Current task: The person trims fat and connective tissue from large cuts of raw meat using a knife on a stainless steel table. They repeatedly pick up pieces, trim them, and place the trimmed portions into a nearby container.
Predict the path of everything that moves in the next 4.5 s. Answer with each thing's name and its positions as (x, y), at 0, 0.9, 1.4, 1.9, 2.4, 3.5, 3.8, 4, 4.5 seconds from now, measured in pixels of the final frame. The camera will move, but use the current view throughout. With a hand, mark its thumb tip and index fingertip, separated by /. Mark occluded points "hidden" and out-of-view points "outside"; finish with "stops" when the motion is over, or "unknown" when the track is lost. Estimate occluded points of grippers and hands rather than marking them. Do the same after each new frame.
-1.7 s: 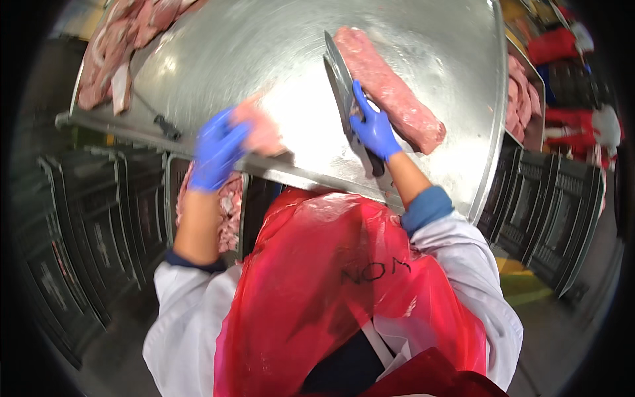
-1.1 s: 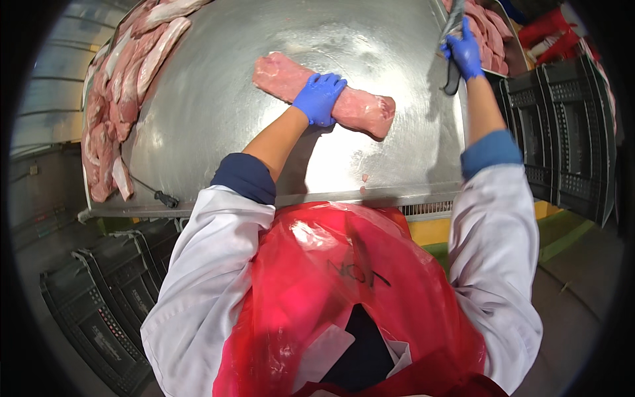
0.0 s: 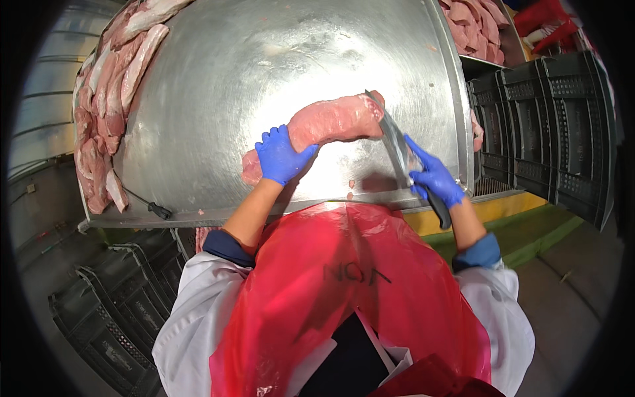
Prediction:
large black-handled knife: (404, 159) (394, 111) (381, 111) (384, 127) (416, 122) (392, 96) (408, 80) (392, 84) (371, 77)
pink pork loin: (313, 127) (321, 142) (322, 144) (315, 142) (317, 134) (316, 112) (323, 117) stops
small meat scrap: hidden hidden (353, 70) (209, 140) hidden hidden hidden hidden hidden
left hand: (315, 150)/(286, 133) (346, 82)/(342, 82) (353, 72)/(351, 73) (197, 141)/(196, 134) (324, 161)/(298, 124) (322, 115)/(305, 91) (345, 107)/(328, 80) (341, 95)/(323, 74) (331, 118)/(312, 80)
right hand: (408, 166)/(403, 132) (393, 123)/(401, 91) (389, 117)/(366, 89) (395, 145)/(380, 108) (418, 136)/(421, 103) (391, 114)/(405, 81) (401, 96)/(419, 69) (392, 98)/(405, 70) (374, 108)/(383, 78)

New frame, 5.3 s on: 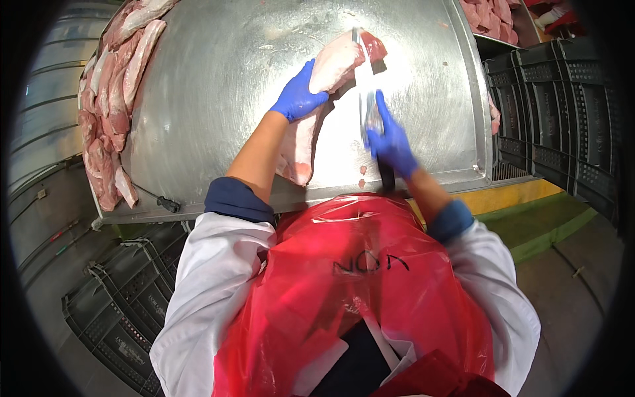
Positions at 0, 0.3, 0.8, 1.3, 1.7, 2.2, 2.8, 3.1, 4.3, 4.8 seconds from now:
large black-handled knife: (371, 109) (451, 114) (379, 61) (351, 59) (346, 71) (360, 98) (343, 118) (326, 109) (298, 166) (276, 200)
pink pork loin: (316, 99) (323, 98) (327, 92) (330, 94) (325, 91) (321, 94) (303, 108) (298, 117) hidden (300, 97)
long narrow fat strip: hidden hidden hidden hidden (321, 47) (313, 56) (300, 70) (303, 73) hidden hidden
left hand: (328, 95)/(318, 60) (349, 83)/(337, 58) (342, 54)/(329, 62) (336, 51)/(331, 60) (321, 43)/(321, 54) (310, 38)/(312, 43) (283, 29)/(290, 37) (288, 19)/(295, 25) unknown
right hand: (374, 125)/(382, 89) (444, 144)/(457, 107) (377, 74)/(389, 40) (359, 82)/(352, 49) (360, 87)/(344, 52) (368, 106)/(345, 75) (353, 123)/(331, 90) (327, 114)/(308, 83) (308, 175)/(289, 141) (295, 209)/(269, 180)

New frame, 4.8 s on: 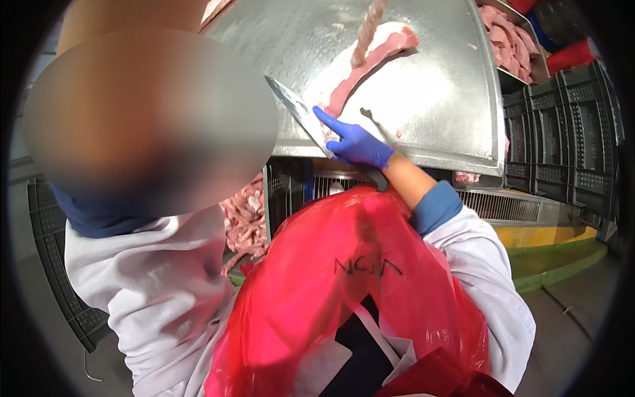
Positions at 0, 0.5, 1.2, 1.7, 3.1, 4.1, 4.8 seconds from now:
large black-handled knife: (319, 132) (431, 121) (408, 59) (403, 54) (390, 54) (393, 53) (417, 84)
pink pork loin: (357, 69) (357, 69) (359, 63) (359, 62) (367, 57) (368, 47) (362, 54)
wide strip of fat and meat: hidden hidden hidden hidden hidden (375, 23) (356, 29)
right hand: (335, 146)/(319, 112) (434, 127)/(439, 98) (406, 61)/(415, 41) (403, 72)/(410, 49) (393, 60)/(392, 37) (397, 55)/(384, 33) (426, 90)/(410, 68)

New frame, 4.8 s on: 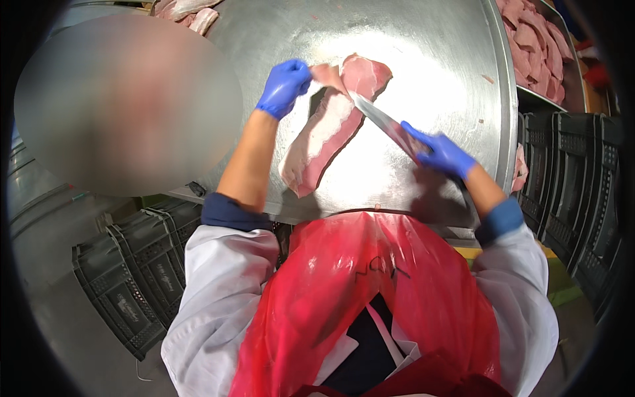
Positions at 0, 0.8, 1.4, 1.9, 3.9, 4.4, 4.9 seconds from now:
large black-handled knife: (407, 142) (353, 96) (357, 120) (352, 141) (324, 186) (302, 166) (351, 203)
pink pork loin: (332, 124) (327, 127) (326, 130) (320, 135) hidden (308, 281) (308, 281)
wide strip of fat and meat: (328, 77) (339, 84) (343, 86) (333, 96) hidden hidden hidden
left hand: (313, 75)/(311, 78) (337, 74)/(334, 66) (347, 63)/(348, 55) (343, 53)/(342, 45) unknown
right hand: (417, 150)/(400, 120) (371, 106)/(347, 84) (368, 129)/(351, 108) (362, 150)/(346, 117) (332, 199)/(315, 163) (321, 188)/(301, 147) (369, 215)/(347, 184)

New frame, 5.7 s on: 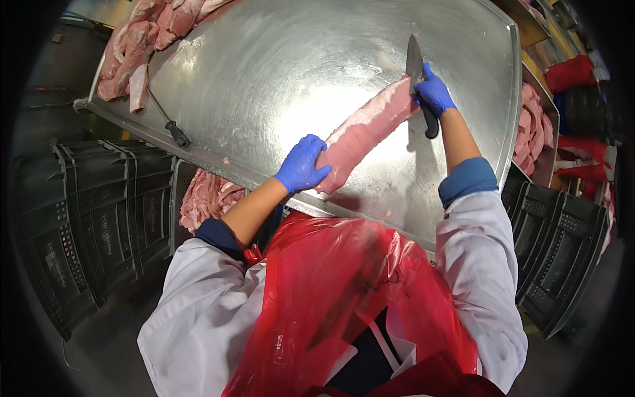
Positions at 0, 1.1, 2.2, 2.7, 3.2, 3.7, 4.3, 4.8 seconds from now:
large black-handled knife: (419, 81) (422, 93) (402, 138) (392, 139) (377, 160) (365, 120) (357, 189) (331, 183)
thin strip of connective tissue: hidden hidden (392, 84) (383, 88) (360, 82) (324, 108) (334, 127) (290, 153)
left hand: (328, 168)/(324, 148) (394, 82)/(387, 82) (397, 76)/(395, 79) (398, 69)/(396, 72) (361, 46)/(361, 47) (339, 119)/(343, 108) (341, 108)/(345, 100) (286, 130)/(289, 108)
right hand: (417, 90)/(423, 66) (417, 100)/(432, 78) (407, 143)/(399, 111) (401, 157)/(394, 124) (386, 173)/(383, 138) (370, 135)/(374, 105) (361, 191)/(356, 157) (331, 183)/(316, 149)

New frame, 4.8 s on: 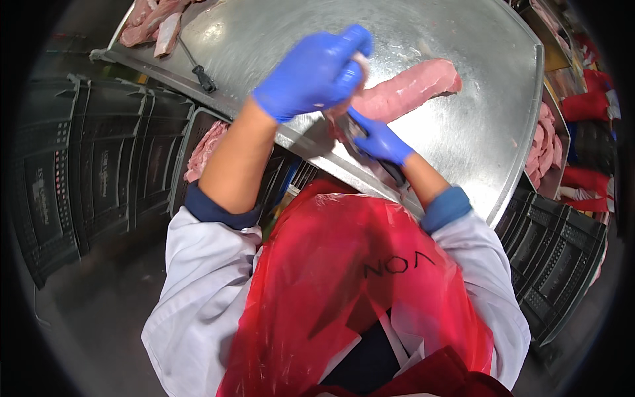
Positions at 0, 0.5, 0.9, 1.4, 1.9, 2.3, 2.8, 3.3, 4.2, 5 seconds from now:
large black-handled knife: (362, 147) (407, 84) (410, 149) (467, 190) (463, 178) (461, 157) (473, 161) (468, 159) (472, 80) (474, 79)
pink pork loin: (392, 97) (426, 95) (426, 95) (426, 95) (529, 99) hidden hidden hidden hidden hidden
fat-covered pork loin: outside outside outside outside outside outside outside outside (451, 88) (458, 86)
thin strip of connective tissue: (349, 89) (204, 195) hidden hidden hidden hidden hidden hidden hidden hidden
pink half loin portion: hidden hidden (352, 91) (546, 76) hidden hidden hidden hidden hidden hidden
left hand: (352, 65)/(358, 47) (251, 164)/(241, 144) (354, 99)/(344, 78) (485, 77)/(471, 42) (514, 83)/(500, 63) outside outside (321, 18)/outside (452, 78)/(460, 55) (457, 78)/(463, 56)
right hand: (363, 146)/(353, 111) (407, 100)/(408, 70) (416, 166)/(414, 133) (459, 210)/(478, 187) (453, 195)/(471, 179) (452, 166)/(472, 151) (463, 168)/(482, 160) (460, 165)/(479, 160) (467, 79)/(486, 74) (472, 79)/(485, 66)

